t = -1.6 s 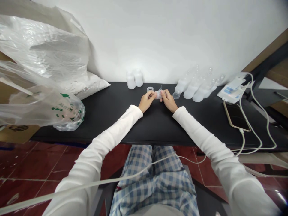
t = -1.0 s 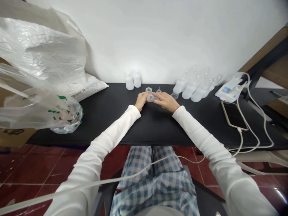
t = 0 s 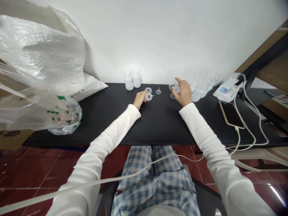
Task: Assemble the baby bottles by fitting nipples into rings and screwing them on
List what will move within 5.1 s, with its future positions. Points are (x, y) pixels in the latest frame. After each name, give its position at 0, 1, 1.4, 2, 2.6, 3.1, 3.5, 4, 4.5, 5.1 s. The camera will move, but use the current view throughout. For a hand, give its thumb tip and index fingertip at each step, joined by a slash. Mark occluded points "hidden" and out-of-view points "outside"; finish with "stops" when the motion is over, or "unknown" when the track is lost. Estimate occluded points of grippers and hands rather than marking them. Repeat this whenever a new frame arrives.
translucent screw ring: (148, 97) (153, 97) (157, 96) (154, 99) (144, 93) (145, 95) (146, 95) hidden hidden hidden
clear silicone nipple: (152, 96) (155, 97) (159, 98) (156, 99) (159, 96) (162, 95) (163, 95) (163, 95) (163, 95) hidden
frosted baby bottle: (187, 92) (187, 92) (187, 92) (187, 92) (187, 92) (187, 92) (186, 93) (186, 95) (192, 91) (150, 95)
translucent screw ring: (192, 85) (192, 85) (192, 85) (192, 85) (192, 85) (192, 85) hidden hidden hidden (161, 97)
clear bottle cap: (197, 80) (197, 80) (197, 80) (197, 80) (197, 80) (197, 80) (200, 81) (204, 82) (210, 84) (166, 98)
left hand: (146, 90)/(147, 96) (153, 91)/(150, 98) (158, 95)/(155, 95) (158, 92)/(154, 98) (148, 92)/(143, 92) (147, 97)/(144, 94) (147, 98)/(146, 93) (152, 101)/(153, 98) (158, 102)/(159, 90) (149, 88)/(147, 91)
right hand: (171, 87)/(175, 79) (156, 99)/(158, 97) (157, 101)/(159, 98) (156, 102)/(156, 101) (160, 98)/(158, 95) (164, 96)/(163, 94) (177, 86)/(176, 76) (190, 81)/(195, 74) (204, 78)/(205, 75) (167, 89)/(166, 97)

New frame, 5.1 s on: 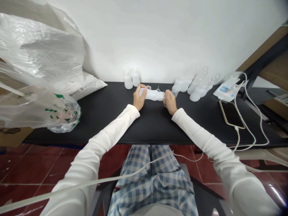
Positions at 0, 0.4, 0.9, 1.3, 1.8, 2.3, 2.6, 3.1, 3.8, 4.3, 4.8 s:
frosted baby bottle: (149, 94) (144, 92) (145, 94) (146, 94) (144, 94) (144, 95) (145, 93) (145, 93) (144, 94) stops
translucent screw ring: (160, 96) (154, 93) (154, 95) (156, 97) (155, 95) (154, 96) (157, 98) (155, 97) (154, 95) (154, 99) (152, 96)
clear bottle cap: (165, 97) (159, 94) (159, 96) (160, 99) (161, 97) (160, 97) (161, 99) (160, 99) (159, 96) (159, 101) (158, 97)
left hand: (147, 86)/(146, 90) (138, 81)/(142, 90) (139, 84)/(141, 94) unknown
right hand: (166, 88)/(165, 96) (156, 99)/(154, 95) (158, 99)/(154, 96) (158, 95)/(156, 96) (155, 100)/(155, 92) (158, 100)/(152, 103) (159, 95)/(159, 92) (158, 95)/(160, 94) (159, 101)/(154, 103) (154, 105)/(155, 94) (156, 99)/(152, 97)

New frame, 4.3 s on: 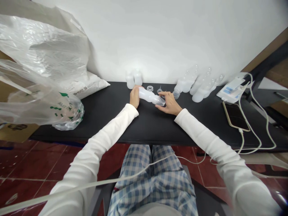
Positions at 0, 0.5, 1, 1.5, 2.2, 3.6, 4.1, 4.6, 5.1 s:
frosted baby bottle: (145, 95) (144, 93) (138, 87) (140, 84) (135, 84) stops
translucent screw ring: (156, 100) (155, 96) (156, 97) (155, 103) (155, 101) (144, 95) (146, 96) (146, 95) (150, 96)
clear silicone nipple: hidden hidden hidden hidden hidden (145, 94) (147, 95) (147, 95) (154, 97)
clear bottle cap: (161, 101) (160, 98) (162, 100) (160, 103) (161, 101) (166, 88) (177, 91) (176, 95) (176, 93)
left hand: (138, 84)/(142, 89) (138, 84)/(140, 89) (129, 82)/(133, 87) (144, 92)/(139, 88) (136, 92)/(131, 88) (143, 89)/(143, 92) (146, 89)/(144, 94) (145, 90)/(145, 94) (151, 90)/(147, 96)
right hand: (156, 105)/(157, 94) (158, 100)/(154, 97) (160, 100)/(153, 101) (154, 104)/(157, 101) (155, 101)/(158, 100) (168, 93)/(164, 87) (177, 89)/(179, 85) (176, 91)/(178, 89) (170, 91)/(171, 87)

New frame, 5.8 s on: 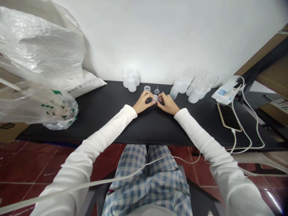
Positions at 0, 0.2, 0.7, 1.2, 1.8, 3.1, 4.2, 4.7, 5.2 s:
translucent screw ring: (155, 98) (155, 99) (155, 100) (152, 101) (142, 94) (141, 94) stops
frosted baby bottle: (195, 96) (195, 96) (195, 96) (195, 96) (195, 96) hidden (190, 97) (189, 95) (188, 95)
left hand: (156, 103)/(153, 100) (156, 104)/(154, 94) (156, 100)/(155, 96) (155, 95)/(152, 101) (147, 91)/(141, 92) (143, 97)/(142, 92) (164, 105)/(167, 100) (163, 102)/(166, 98) (161, 101)/(164, 98)
right hand: (157, 102)/(158, 99) (157, 103)/(159, 100) (156, 104)/(159, 101) (156, 103)/(159, 104) (159, 101)/(155, 98) (185, 85)/(184, 80) (200, 83)/(203, 79) (203, 81)/(205, 80) (201, 81)/(203, 80)

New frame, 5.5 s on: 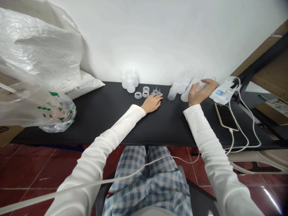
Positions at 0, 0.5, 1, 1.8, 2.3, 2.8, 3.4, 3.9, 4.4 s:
frosted baby bottle: (186, 96) (185, 97) (178, 99) (148, 94) (146, 92) (147, 93) (147, 93) (131, 83) (122, 88)
bottle ring with nipple and clear cap: (200, 86) (199, 87) (193, 90) (160, 99) (158, 97) (158, 98) (158, 98) (161, 96) (162, 97)
left hand: (160, 102)/(163, 98) (161, 102)/(163, 97) (163, 102)/(166, 95) (147, 86)/(144, 91) (138, 81)/(142, 92) (140, 83)/(142, 89) (141, 82)/(143, 89) (118, 79)/(124, 83) (129, 96)/(120, 89)
right hand: (198, 83)/(199, 81) (195, 84)/(197, 82) (190, 86)/(193, 84) (161, 95)/(160, 98) (157, 100)/(155, 99) (159, 97)/(160, 101) (159, 97)/(158, 96) (158, 100)/(161, 95) (157, 100)/(161, 94)

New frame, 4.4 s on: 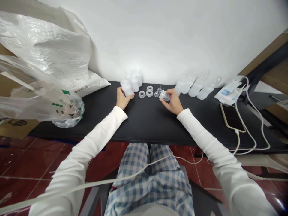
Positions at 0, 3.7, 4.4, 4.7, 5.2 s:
left hand: (133, 95)/(125, 88) (112, 101)/(111, 102) (165, 98)/(162, 101) stops
right hand: (161, 100)/(164, 93) (158, 101)/(162, 93) (169, 92)/(170, 99) (169, 91)/(168, 101) (169, 91)/(167, 101)

